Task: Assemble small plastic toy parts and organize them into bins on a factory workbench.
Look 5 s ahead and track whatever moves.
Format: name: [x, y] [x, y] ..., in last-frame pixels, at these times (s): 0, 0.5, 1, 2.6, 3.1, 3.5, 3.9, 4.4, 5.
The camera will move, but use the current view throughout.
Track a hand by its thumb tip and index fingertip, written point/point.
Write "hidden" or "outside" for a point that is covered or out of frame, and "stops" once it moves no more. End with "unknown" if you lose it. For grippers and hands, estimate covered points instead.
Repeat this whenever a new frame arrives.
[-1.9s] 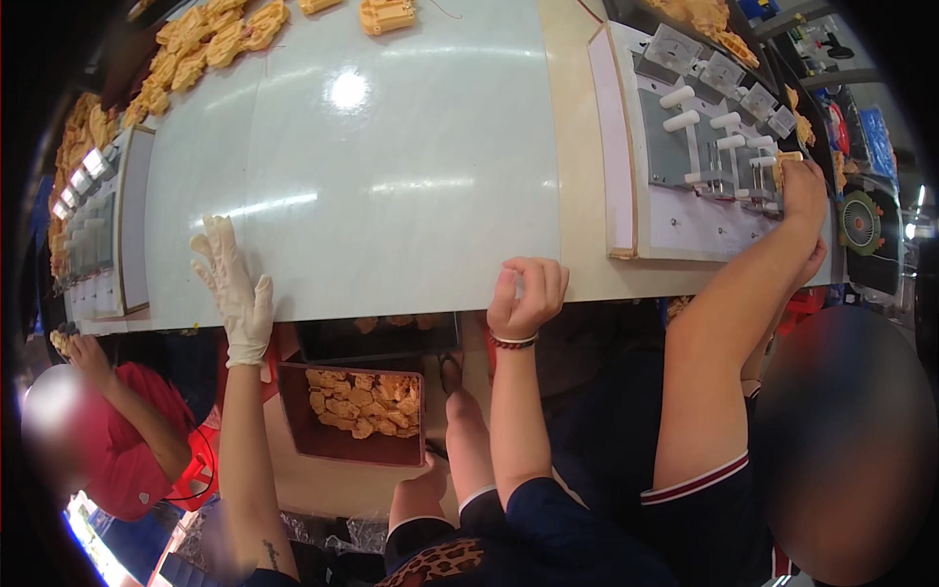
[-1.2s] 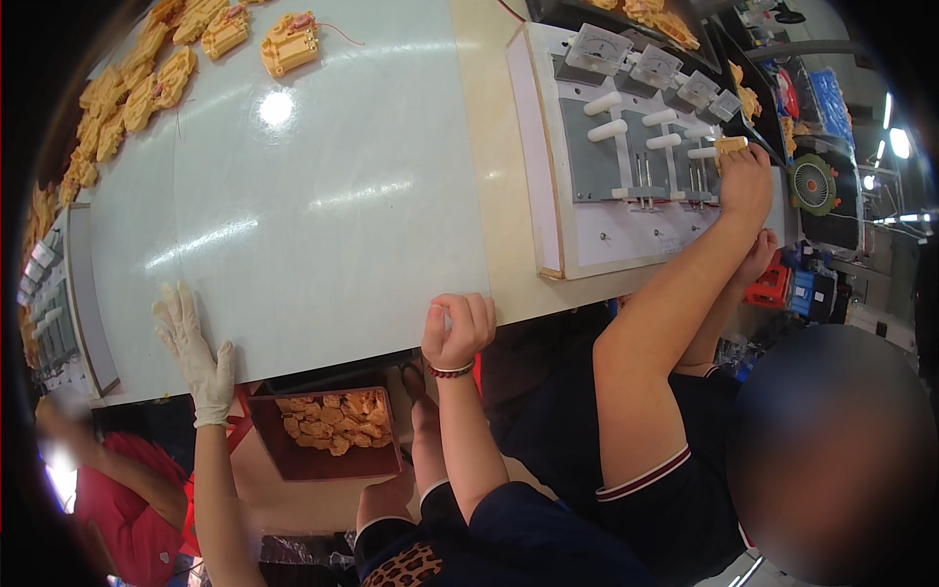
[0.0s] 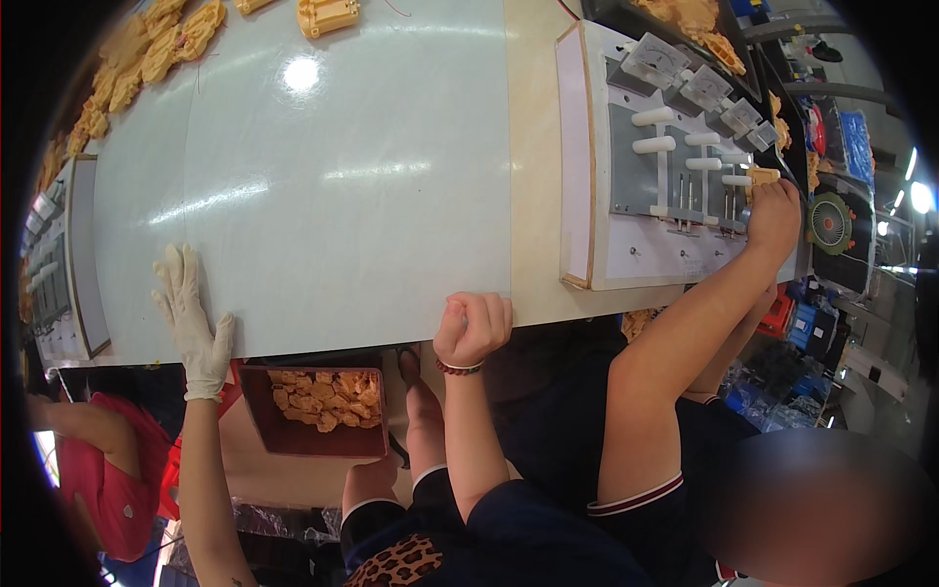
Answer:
white latex glove: [197, 330] [196, 329] [197, 329] [338, 508] [323, 503] [314, 500] [294, 497] [267, 491] [330, 543]
left hand: [236, 306]/[190, 249] [238, 307]/[190, 248] [238, 306]/[188, 250] [344, 492]/[346, 500] [336, 489]/[335, 473] [294, 492]/[304, 484] [318, 547]/[302, 540] [269, 497]/[259, 493] [326, 522]/[328, 526]
right hand: [456, 299]/[454, 301] [459, 298]/[455, 302] [465, 285]/[464, 291] [350, 545]/[354, 536] [565, 584]/[590, 575] [366, 545]/[363, 523] [361, 511]/[361, 489] [521, 504]/[529, 499] [486, 491]/[492, 476]

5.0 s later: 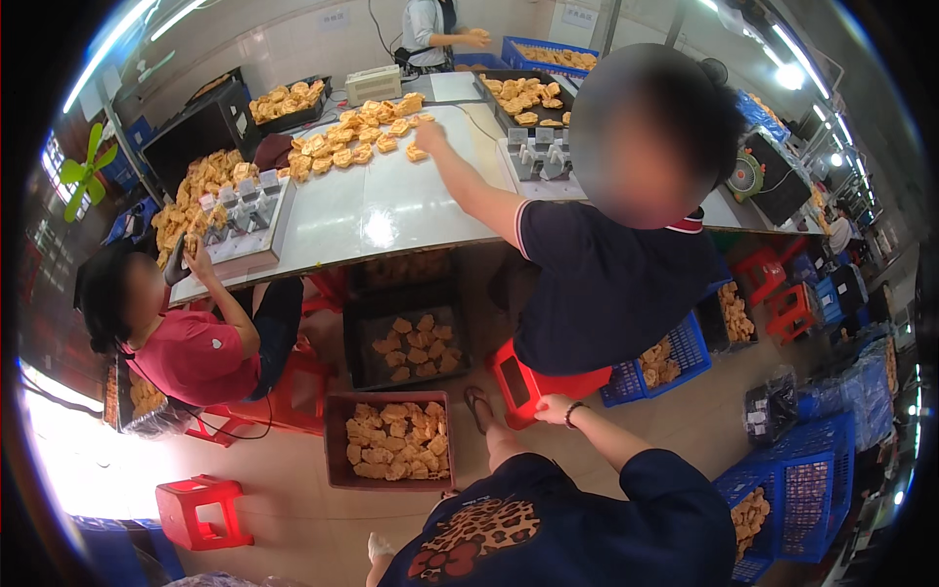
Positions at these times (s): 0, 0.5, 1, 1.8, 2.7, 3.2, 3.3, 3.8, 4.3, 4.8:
white latex glove: [379, 547] [370, 546] [388, 529] [373, 519] [389, 509] [358, 543] [331, 475] [322, 258] stops
left hand: [379, 519]/[380, 521] [371, 526]/[372, 528] [391, 507]/[390, 509] [377, 502]/[374, 505] [394, 494]/[388, 497] [347, 518]/[351, 525] [326, 449]/[320, 455] [337, 252]/[320, 228] stops
right hand: [534, 416]/[538, 409] [496, 311]/[504, 280] [468, 493]/[425, 450] [433, 403]/[434, 383] [497, 423]/[507, 425] [491, 421]/[497, 422] [478, 394]/[482, 396] [430, 231]/[431, 234] stops

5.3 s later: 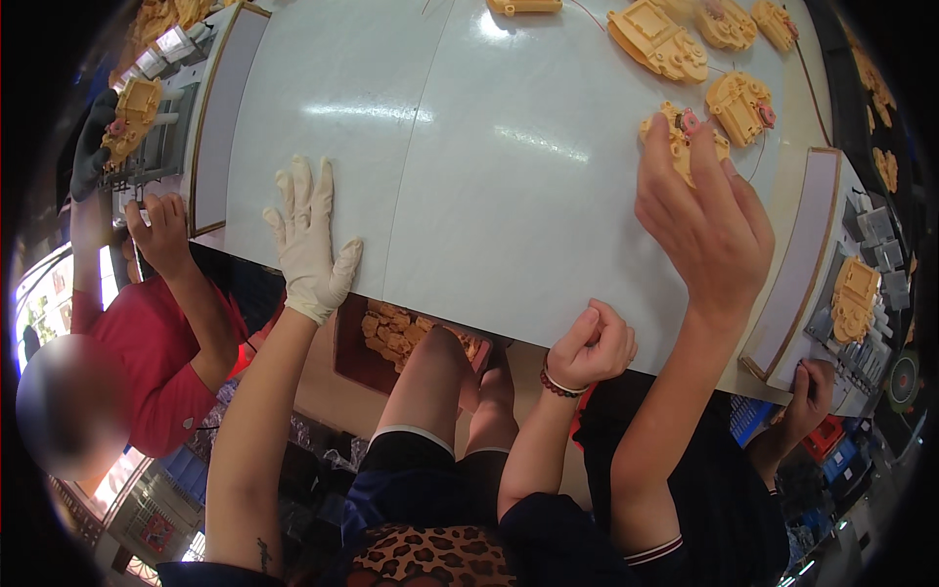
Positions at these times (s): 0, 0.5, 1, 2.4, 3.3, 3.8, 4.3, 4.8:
white latex glove: [312, 247] [312, 248] [312, 250] [309, 272] stops
left hand: [368, 240]/[323, 164] [371, 238]/[321, 165] [369, 240]/[329, 177] [334, 248]/[321, 264] stops
right hand: [594, 308]/[592, 303] [587, 312]/[596, 305] [596, 311]/[592, 311] [586, 306]/[578, 310] stops

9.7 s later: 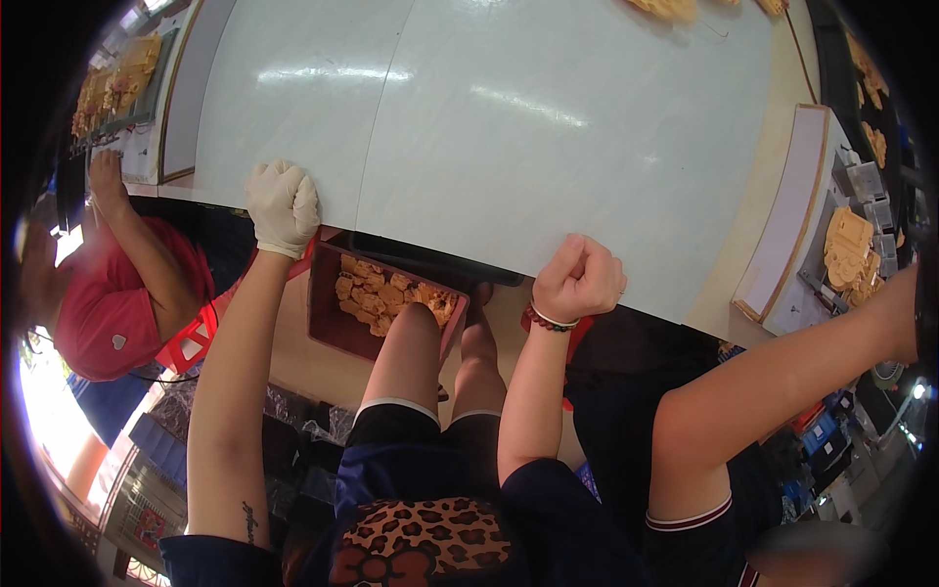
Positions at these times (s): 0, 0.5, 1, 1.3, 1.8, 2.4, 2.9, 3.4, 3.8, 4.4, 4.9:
white latex glove: [283, 208] [281, 208] [284, 205] [281, 205] [278, 206] [303, 198] [321, 300] [359, 407] [359, 416] [316, 443] [314, 448]
right hand: [578, 236]/[570, 245] [624, 125]/[622, 127] [635, 66]/[635, 55] [582, 215]/[577, 228] [579, 230]/[573, 242] [591, 237]/[583, 240] [359, 354]/[363, 327] [367, 395]/[372, 392] [364, 382]/[370, 378] [315, 401]/[324, 398] [303, 433]/[313, 432]

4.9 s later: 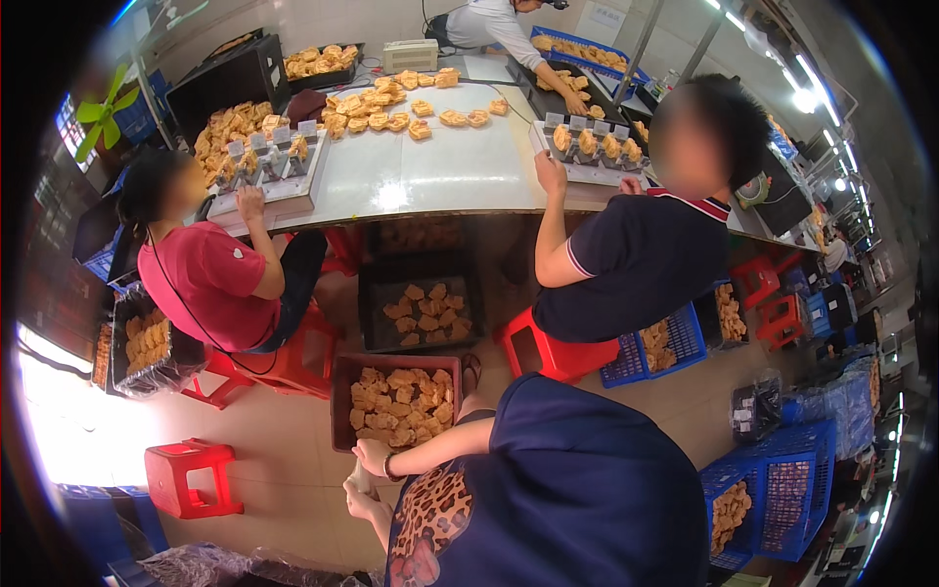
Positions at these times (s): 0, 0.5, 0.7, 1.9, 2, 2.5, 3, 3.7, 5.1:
white latex glove: [361, 478] [372, 468] [375, 464] hidden hidden hidden hidden hidden hidden
left hand: [348, 482]/[354, 481] [354, 480]/[364, 460] [357, 477]/[371, 458] [422, 330]/[408, 316] [419, 282]/[401, 262] [377, 202]/[357, 192] [377, 209]/[361, 197] unknown
right hand: [350, 445]/[360, 451] [359, 449]/[364, 450] [365, 437]/[368, 440] [414, 321]/[402, 325] [423, 287]/[417, 293] [457, 192]/[456, 206] [444, 201]/[446, 211] [441, 200]/[445, 211] unknown

